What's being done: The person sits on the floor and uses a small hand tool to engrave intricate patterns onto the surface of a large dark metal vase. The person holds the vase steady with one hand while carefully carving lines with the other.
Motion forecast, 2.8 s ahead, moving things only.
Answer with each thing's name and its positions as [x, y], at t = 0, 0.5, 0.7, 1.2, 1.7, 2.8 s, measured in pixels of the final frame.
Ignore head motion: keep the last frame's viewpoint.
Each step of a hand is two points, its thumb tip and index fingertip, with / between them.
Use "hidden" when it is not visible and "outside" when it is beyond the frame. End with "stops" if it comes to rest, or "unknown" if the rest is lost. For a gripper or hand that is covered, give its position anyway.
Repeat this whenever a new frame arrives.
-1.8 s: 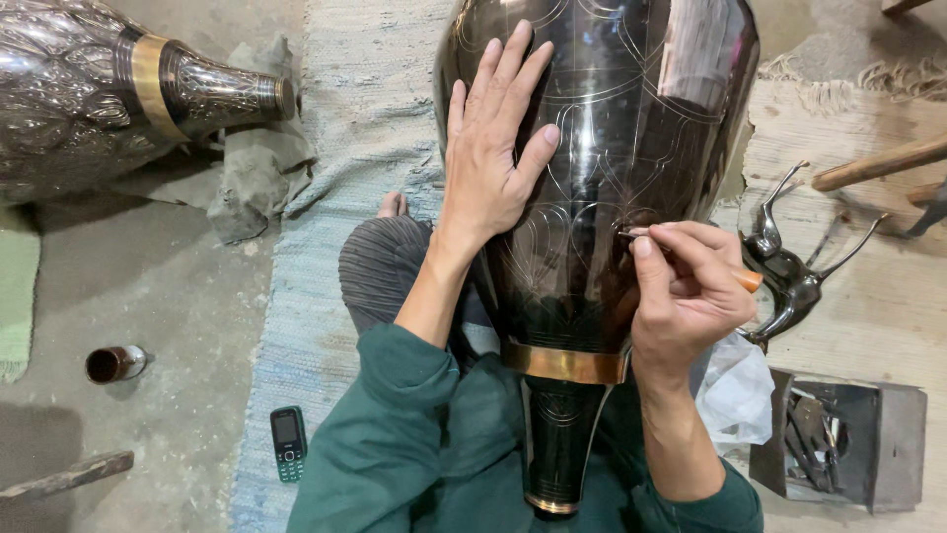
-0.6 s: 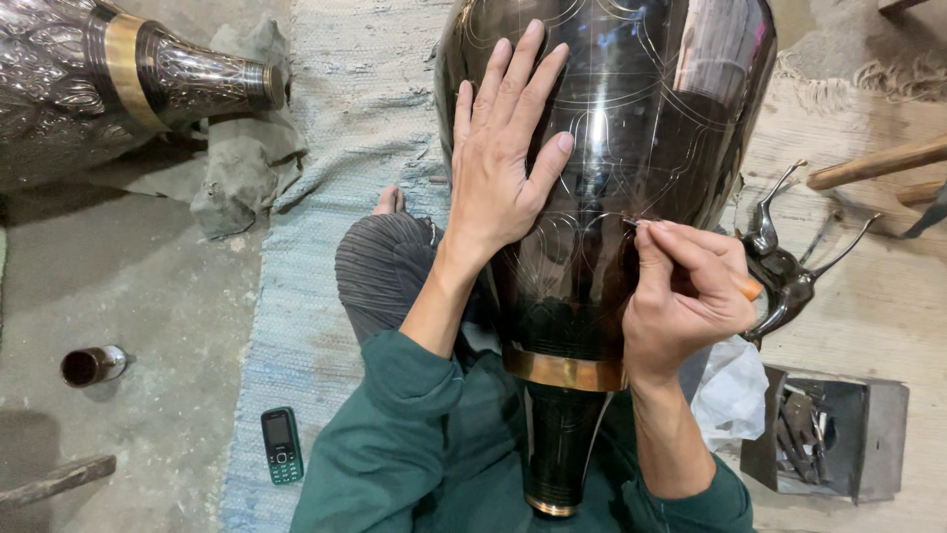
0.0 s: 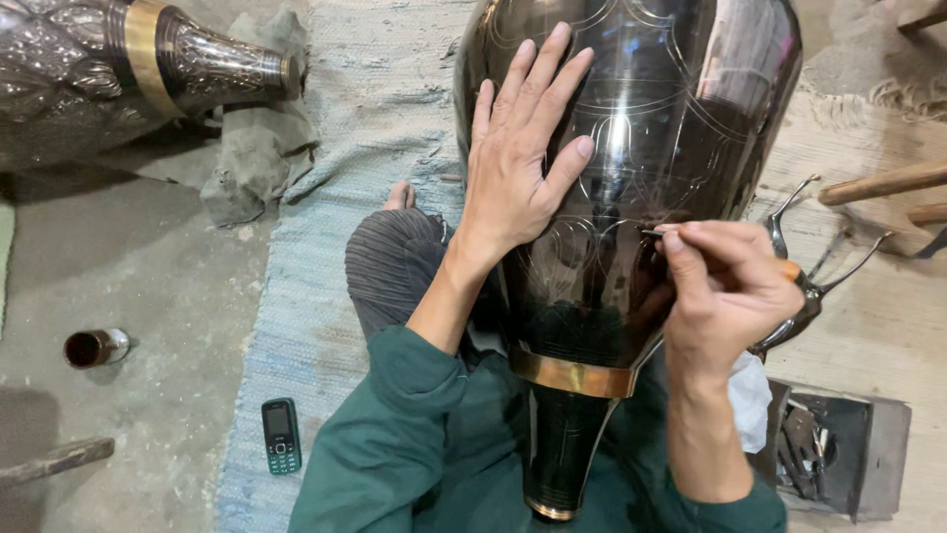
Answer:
large dark metal vase with brass band and outline engraving: [610, 200] [606, 196] [604, 196] [605, 197] [604, 195] [599, 184]
engraving tool with orange wooden handle: [728, 253] [697, 255] [697, 258] [693, 257] [691, 256] [688, 240]
left hand: [593, 143]/[581, 64] [589, 140]/[578, 62] [590, 139]/[580, 63] [590, 137]/[577, 59] [589, 136]/[577, 59] [584, 127]/[567, 51]
right hand: [670, 225]/[682, 224] [641, 225]/[650, 228] [640, 224]/[650, 225] [632, 225]/[638, 228] [628, 228]/[630, 236] [622, 231]/[624, 242]

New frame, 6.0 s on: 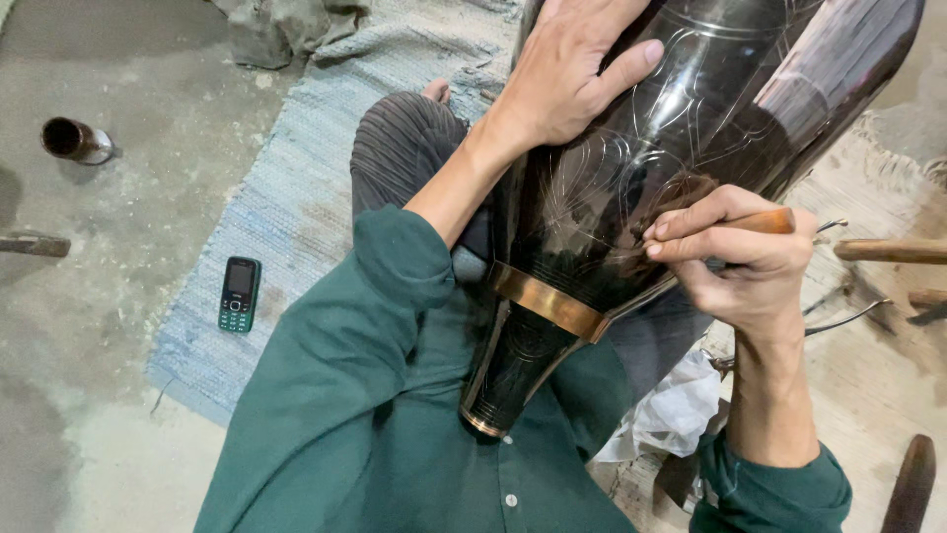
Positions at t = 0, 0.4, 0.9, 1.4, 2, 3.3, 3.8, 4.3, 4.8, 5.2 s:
large dark metal vase with brass band and outline engraving: hidden [639, 125] [654, 126] [653, 129] [652, 134] [648, 149] [644, 149] [644, 145] stops
engraving tool with orange wooden handle: [731, 228] [769, 128] [756, 97] [766, 91] [776, 98] [808, 154] [829, 163] [823, 144] stops
right hand: [664, 235]/[659, 242] [686, 150]/[694, 147] [687, 142]/[677, 133] [695, 135]/[686, 125] [697, 130]/[693, 127] [713, 155]/[722, 156] [732, 170]/[751, 167] [732, 174]/[742, 167] stops

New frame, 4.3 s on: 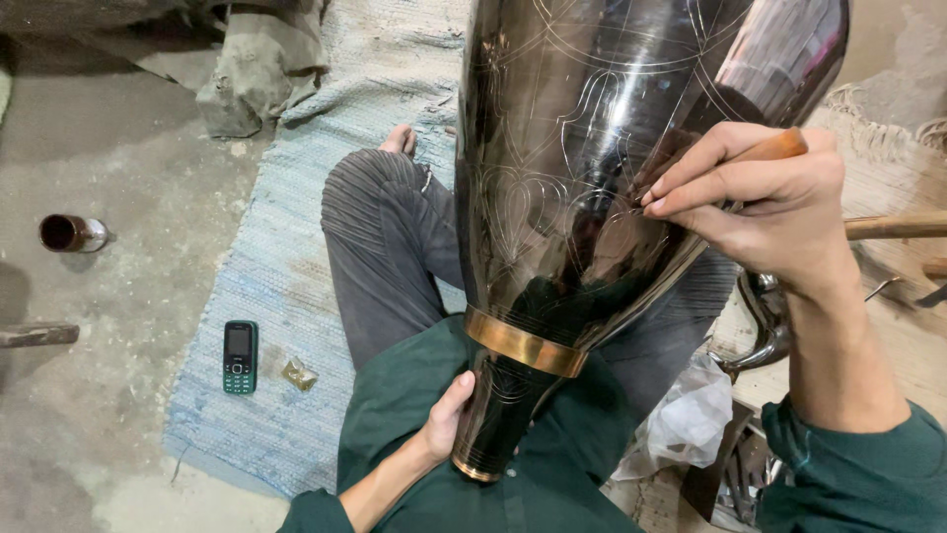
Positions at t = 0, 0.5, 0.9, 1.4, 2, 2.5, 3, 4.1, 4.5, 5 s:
large dark metal vase with brass band and outline engraving: [599, 160] [595, 160] [593, 160] [590, 160] [592, 165] [591, 168] [593, 170] [593, 183] stops
engraving tool with orange wooden handle: [734, 166] [733, 160] [735, 165] [741, 174] [754, 190] [758, 200] [764, 216] [748, 256] [741, 267] [733, 282]
right hand: [656, 202]/[659, 197] [658, 197]/[655, 196] [663, 199]/[659, 198] [662, 199]/[660, 199] [671, 201]/[677, 204] [671, 203]/[681, 206] [676, 211]/[688, 222] [677, 232]/[689, 245] [674, 240]/[689, 249] [674, 249]/[687, 262]

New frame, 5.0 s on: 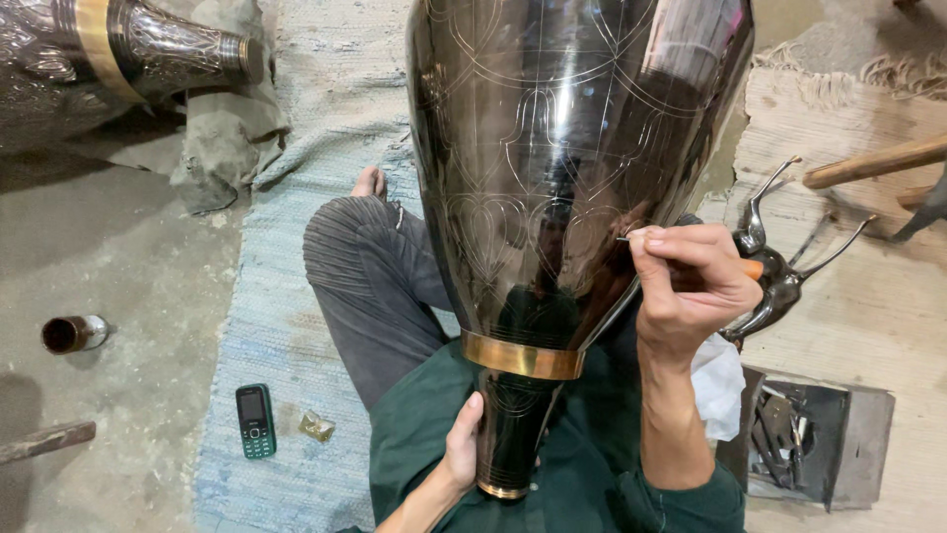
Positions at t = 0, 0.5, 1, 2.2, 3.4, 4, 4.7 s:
engraving tool with orange wooden handle: [697, 256] [687, 269] [677, 277] [665, 297] [650, 310] [642, 322] [637, 326]
right hand: [636, 234]/[650, 245] [634, 241]/[647, 250] [629, 249]/[641, 256] [620, 265]/[629, 273] [606, 276]/[614, 286] [599, 285]/[607, 297] [590, 292]/[599, 303]

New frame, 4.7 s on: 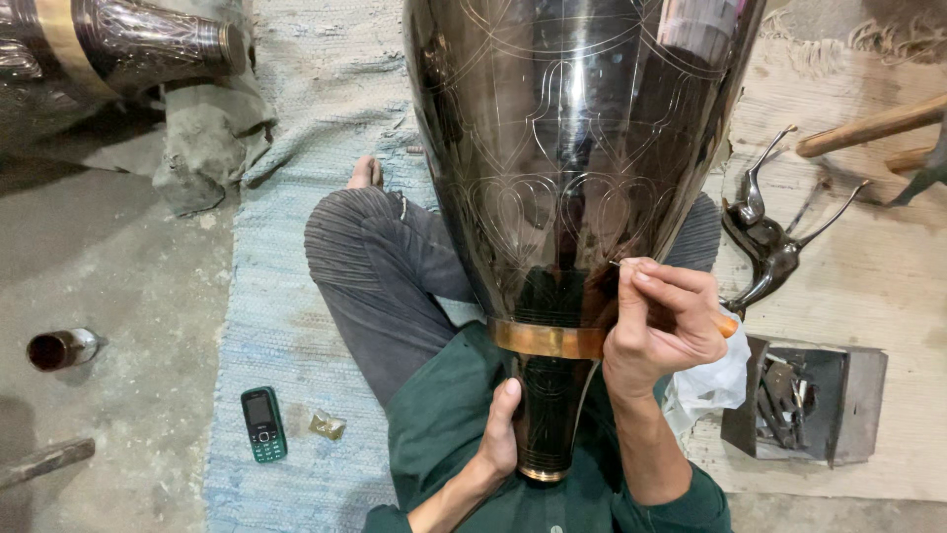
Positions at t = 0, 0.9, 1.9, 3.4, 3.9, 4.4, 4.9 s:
large dark metal vase with brass band and outline engraving: [570, 172] [573, 158] [576, 158] [577, 151] stops
engraving tool with orange wooden handle: [679, 298] [679, 222] [678, 214] [677, 204] stops
left hand: [514, 382]/[551, 387] [511, 375]/[562, 384] [516, 376]/[553, 377] [516, 371]/[557, 373] stops
right hand: [627, 267]/[639, 277] [634, 191]/[660, 177] [617, 183]/[628, 184] [611, 193]/[619, 196] [612, 197]/[617, 206] [613, 205]/[617, 215] [616, 209]/[622, 217]

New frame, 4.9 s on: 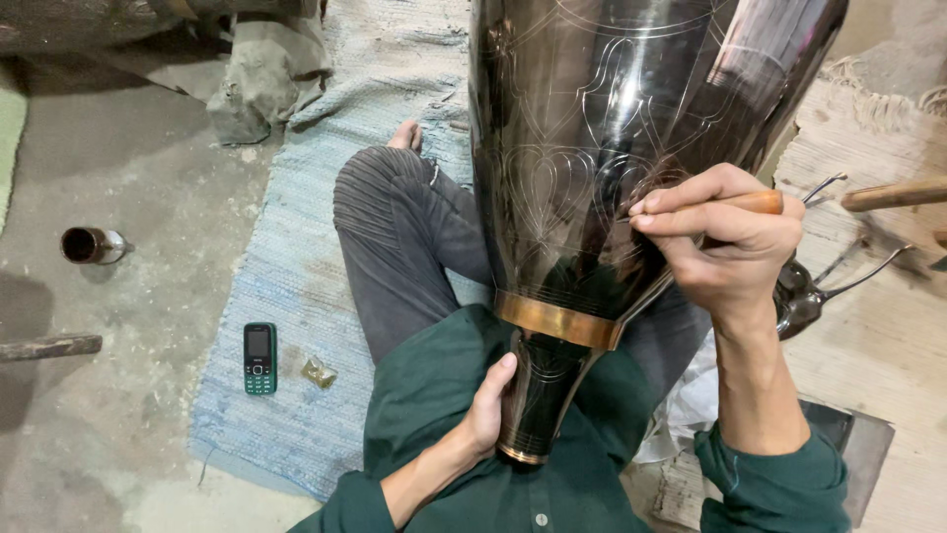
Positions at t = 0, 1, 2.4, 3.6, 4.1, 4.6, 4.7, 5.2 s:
large dark metal vase with brass band and outline engraving: [616, 151] [609, 153] [606, 164] [600, 171] stops
engraving tool with orange wooden handle: [710, 209] [716, 222] [774, 162] [757, 224] [745, 246] [735, 260] [733, 261] [715, 282]
right hand: [641, 208]/[645, 216] [648, 230]/[648, 240] [687, 167]/[701, 169] [685, 203]/[698, 220] [682, 211]/[692, 232] [676, 222]/[688, 240] [677, 222]/[686, 241] [663, 241]/[671, 259]

